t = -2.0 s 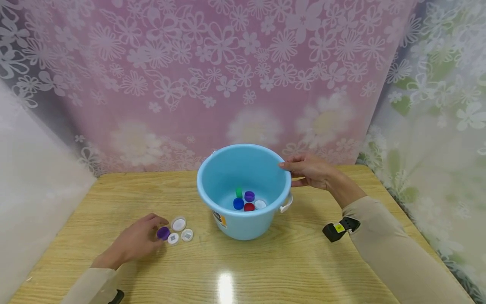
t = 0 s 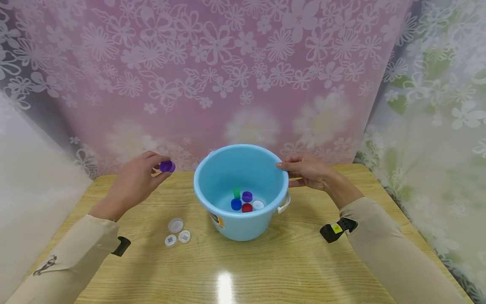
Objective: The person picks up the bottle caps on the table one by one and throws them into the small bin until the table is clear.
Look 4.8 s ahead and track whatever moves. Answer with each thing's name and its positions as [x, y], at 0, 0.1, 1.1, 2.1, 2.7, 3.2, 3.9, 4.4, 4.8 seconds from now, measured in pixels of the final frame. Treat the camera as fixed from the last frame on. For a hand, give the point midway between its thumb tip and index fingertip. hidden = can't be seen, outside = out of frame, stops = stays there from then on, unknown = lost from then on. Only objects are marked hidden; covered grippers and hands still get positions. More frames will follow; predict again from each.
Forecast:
purple bottle cap: [167, 166] [173, 163] [217, 164] [221, 171] [237, 203] stops
left hand: [176, 168] [182, 164] [226, 166] [230, 173] [229, 167] [205, 159] [183, 205] [185, 222] [188, 222]

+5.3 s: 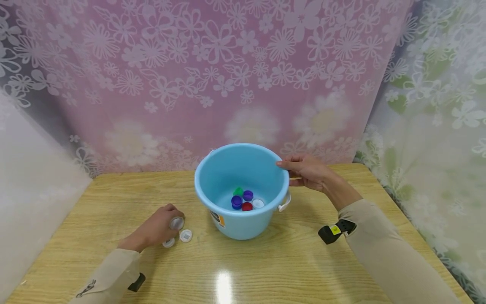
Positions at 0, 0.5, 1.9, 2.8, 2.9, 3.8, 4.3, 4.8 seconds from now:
large translucent white cap: [177, 223] [176, 223] [166, 195] [211, 176] [215, 175] [231, 192] [233, 197] [227, 206]
left hand: [187, 223] [187, 222] [177, 194] [221, 176] [226, 177] [241, 192] [244, 198] [227, 179]

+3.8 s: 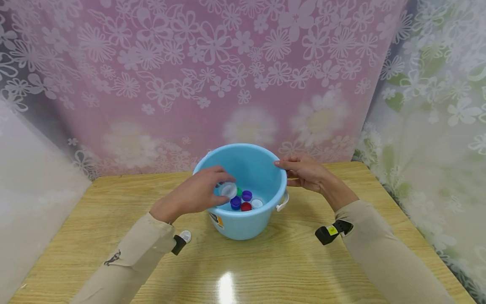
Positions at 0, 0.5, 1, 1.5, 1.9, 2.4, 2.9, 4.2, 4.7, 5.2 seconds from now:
large translucent white cap: [228, 191] [230, 196] [225, 205] stops
small white bottle cap: [167, 243] [167, 243] [167, 243] [167, 243] [167, 243] [167, 243] [167, 243] [166, 237] [161, 202] [179, 168]
left hand: [238, 191] [240, 197] [223, 178] [179, 175] [178, 210] [178, 235] [180, 243] [178, 237] [173, 204] [189, 170]

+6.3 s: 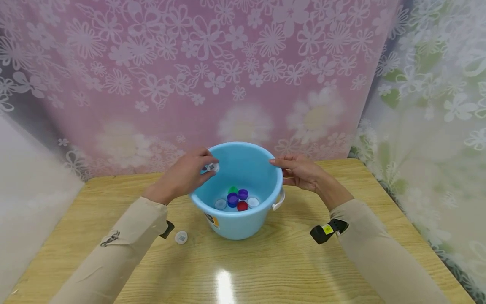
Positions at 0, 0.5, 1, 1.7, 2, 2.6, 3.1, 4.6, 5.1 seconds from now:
small white bottle cap: [213, 168] [215, 181] [220, 202] stops
small white bottle cap: [181, 237] [181, 237] [181, 237] [181, 237] [181, 237] [180, 235] [179, 232] [174, 163] [214, 173]
left hand: [223, 169] [222, 171] [201, 157] [189, 200] [192, 222] [191, 236] [191, 233] [186, 162] [224, 171]

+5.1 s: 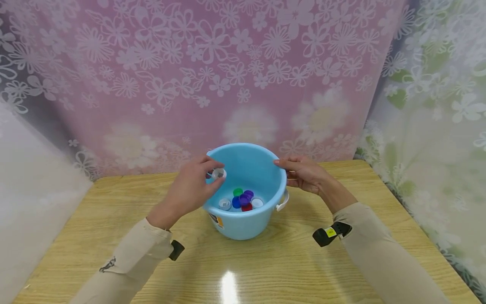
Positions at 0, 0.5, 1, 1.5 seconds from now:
small white bottle cap: [219, 175] [232, 187] [235, 193] hidden
left hand: [229, 173] [242, 187] [245, 194] [246, 196]

